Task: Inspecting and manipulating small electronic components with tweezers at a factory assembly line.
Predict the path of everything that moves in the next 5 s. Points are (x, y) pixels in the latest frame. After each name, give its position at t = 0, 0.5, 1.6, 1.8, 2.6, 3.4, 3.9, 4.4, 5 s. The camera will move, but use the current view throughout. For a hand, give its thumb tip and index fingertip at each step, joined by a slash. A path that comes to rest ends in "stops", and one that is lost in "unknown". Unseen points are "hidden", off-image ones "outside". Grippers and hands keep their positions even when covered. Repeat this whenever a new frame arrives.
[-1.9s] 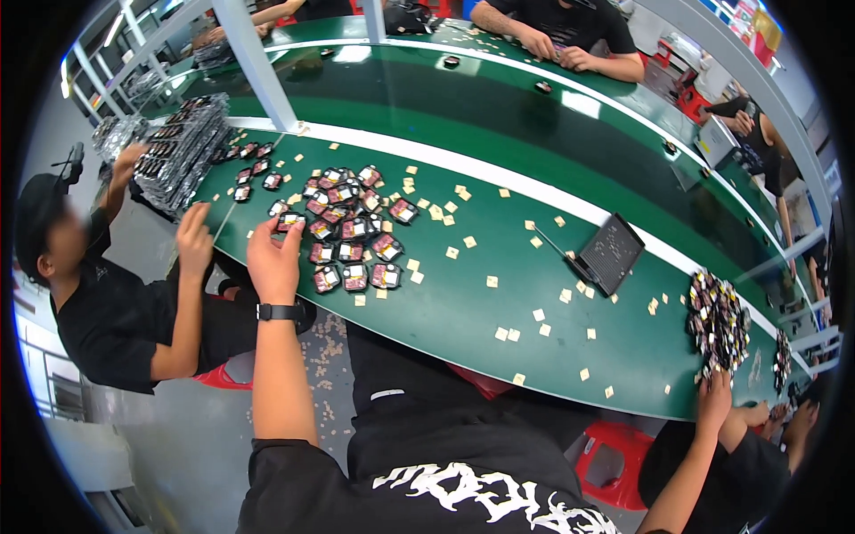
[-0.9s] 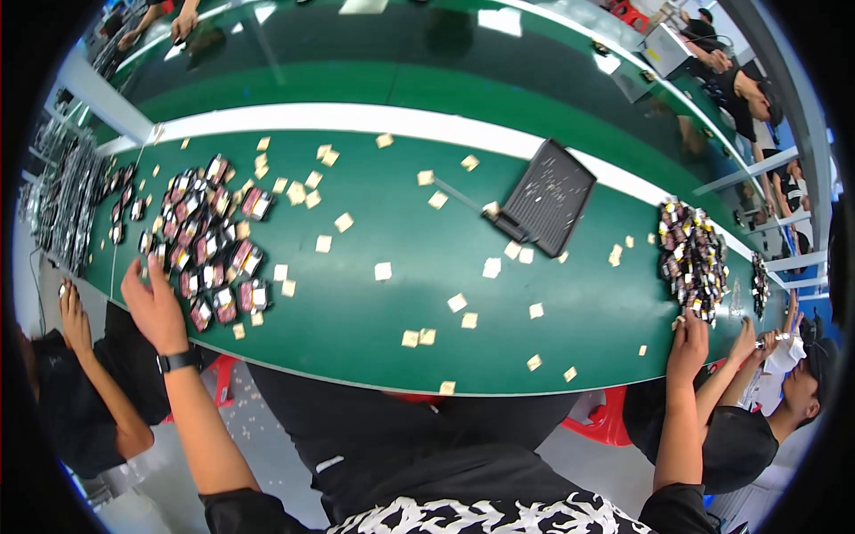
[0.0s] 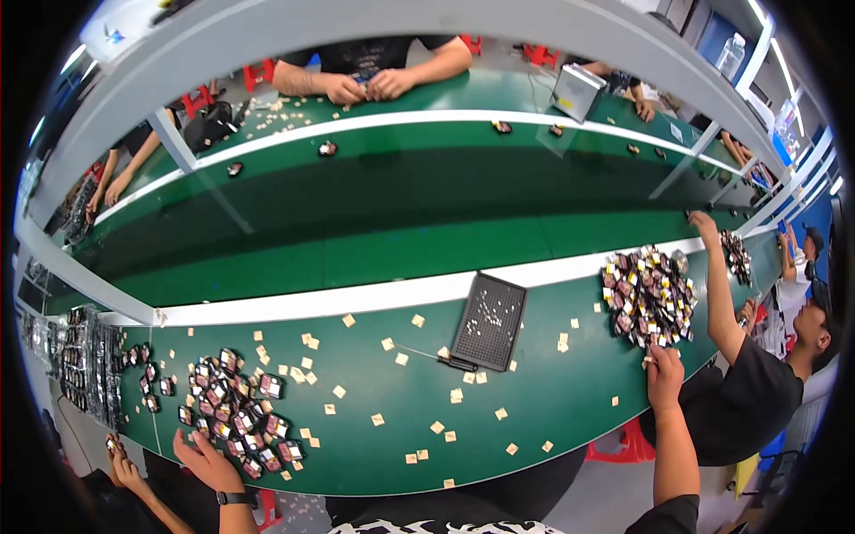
small black electronic module with red circuit board: hidden (648, 349) (443, 435) (439, 430) (442, 436) (440, 431) (445, 434) (442, 435) (445, 441)
metal tweezers: hidden hidden hidden (483, 432) hidden (481, 476) (486, 475) (476, 435) (481, 435)
left hand: (193, 435)/(177, 430) (207, 450)/(188, 440) (437, 436)/(437, 426) (436, 436)/(434, 412) (439, 443)/(442, 425) (431, 442)/(438, 421) (433, 439)/(442, 420) (437, 440)/(440, 419) (445, 447)/(444, 426)
right hand: (652, 359)/(654, 348) (647, 358)/(649, 348) (487, 454)/(480, 440) (494, 446)/(493, 433) (505, 425)/(503, 433) (459, 456)/(470, 454) (459, 446)/(475, 446) (464, 445)/(470, 436) (466, 449)/(465, 438)

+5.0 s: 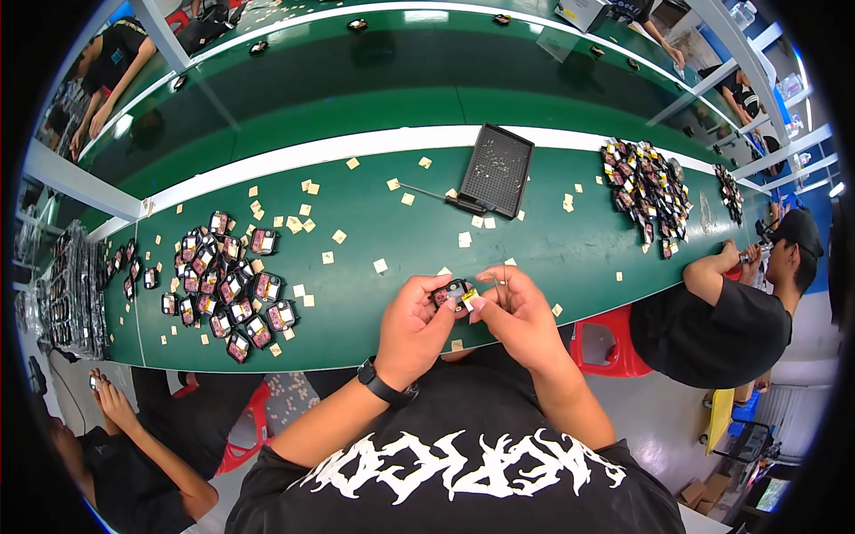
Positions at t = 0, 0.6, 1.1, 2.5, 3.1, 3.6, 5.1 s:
small black electronic module with red circuit board: (453, 295) (455, 298) (457, 296) (459, 300) (458, 304) (457, 295) (473, 377)
metal tweezers: (492, 286) (489, 294) (501, 295) (502, 302) (499, 294) hidden (514, 358)
left hand: (452, 303)/(450, 279) (454, 306)/(451, 282) (453, 303)/(457, 283) (456, 308)/(460, 290) (456, 306)/(457, 293) (454, 306)/(459, 286) (446, 388)/(479, 351)
right hand: (477, 301)/(474, 291) (473, 305)/(475, 300) (472, 302)/(469, 295) (480, 311)/(479, 307) (475, 311)/(475, 306) (469, 299)/(467, 296) (515, 376)/(510, 358)

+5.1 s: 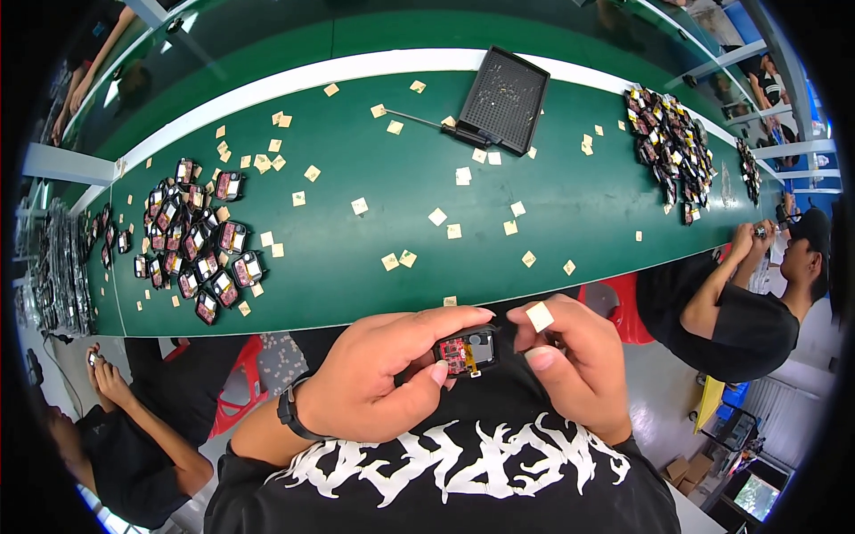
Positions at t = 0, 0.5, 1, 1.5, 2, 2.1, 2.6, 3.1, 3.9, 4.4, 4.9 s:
small black electronic module with red circuit board: (466, 351) (462, 367) (472, 371) (472, 374) (465, 373) (448, 357) (175, 246) (160, 244) hidden hidden hidden
small black electronic module with red circuit board: hidden hidden hidden hidden hidden hidden hidden (667, 185) (439, 281) (407, 267) (414, 268)
metal tweezers: (518, 330) (506, 406) (475, 397) (472, 396) (472, 399) (491, 390) hidden hidden (471, 321) (468, 318) (464, 304)
left hand: (431, 364)/(475, 318) (421, 389)/(469, 335) (427, 391)/(491, 335) (428, 392)/(492, 337) (425, 388)/(483, 337) (414, 371)/(467, 314) (178, 253)/(164, 245) (162, 242)/(158, 239) (446, 284)/(465, 254) (404, 278)/(415, 230) (405, 279)/(418, 240)
right hand: (518, 354)/(513, 329) (487, 416)/(519, 397) (505, 399)/(507, 383) (502, 400)/(503, 386) (508, 403)/(503, 388) (519, 390)/(514, 374) (662, 215)/(669, 195) (667, 196)/(673, 181) (476, 294)/(468, 279) (442, 298)/(448, 287) (424, 282)/(448, 279)

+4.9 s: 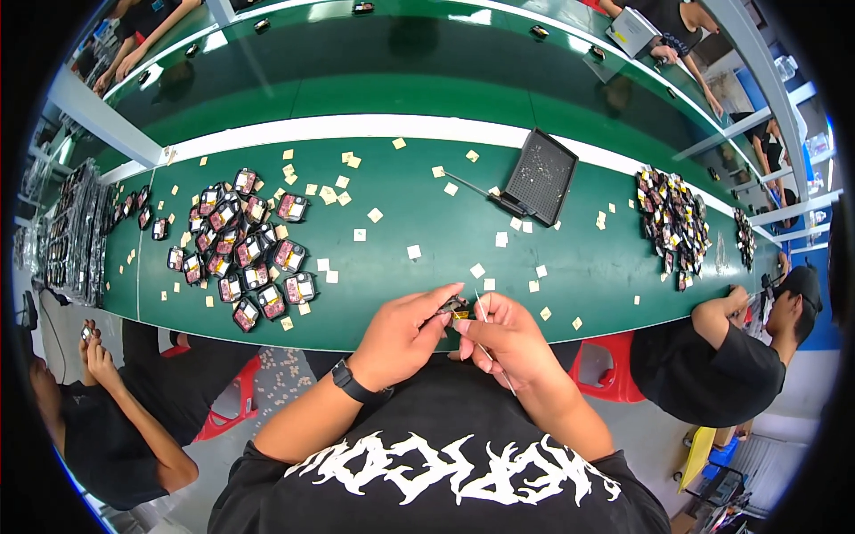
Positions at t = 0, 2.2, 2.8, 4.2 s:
small black electronic module with red circuit board: (452, 310) (446, 297) (440, 300) (315, 289)
metal tweezers: (492, 344) (473, 308) (469, 305) hidden
left hand: (441, 319)/(458, 287) (440, 309)/(458, 272) (439, 313)/(453, 272) (316, 293)/(322, 264)
right hand: (460, 322)/(480, 322) (452, 305)/(456, 305) (480, 294)/(483, 292) (676, 280)/(677, 272)

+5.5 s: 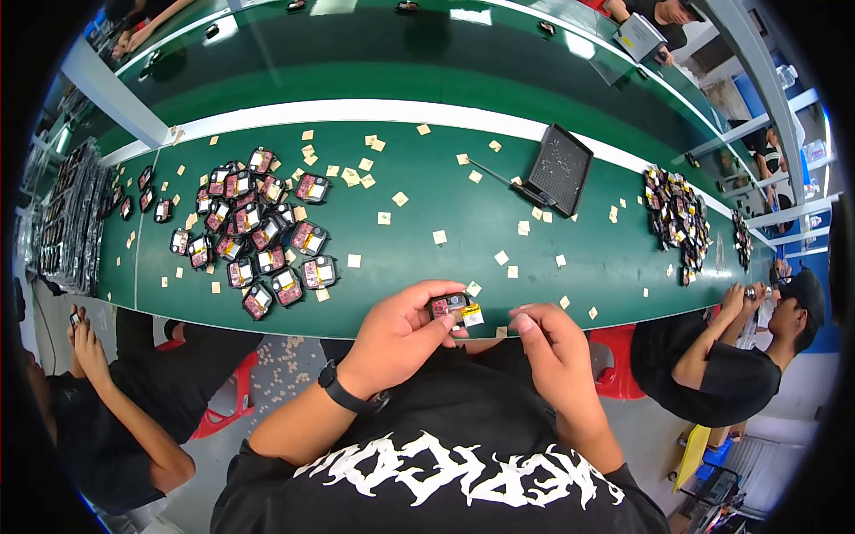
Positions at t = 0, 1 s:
metal tweezers: (512, 324) (490, 352)
right hand: (523, 320)/(517, 323) (473, 330)/(482, 331)

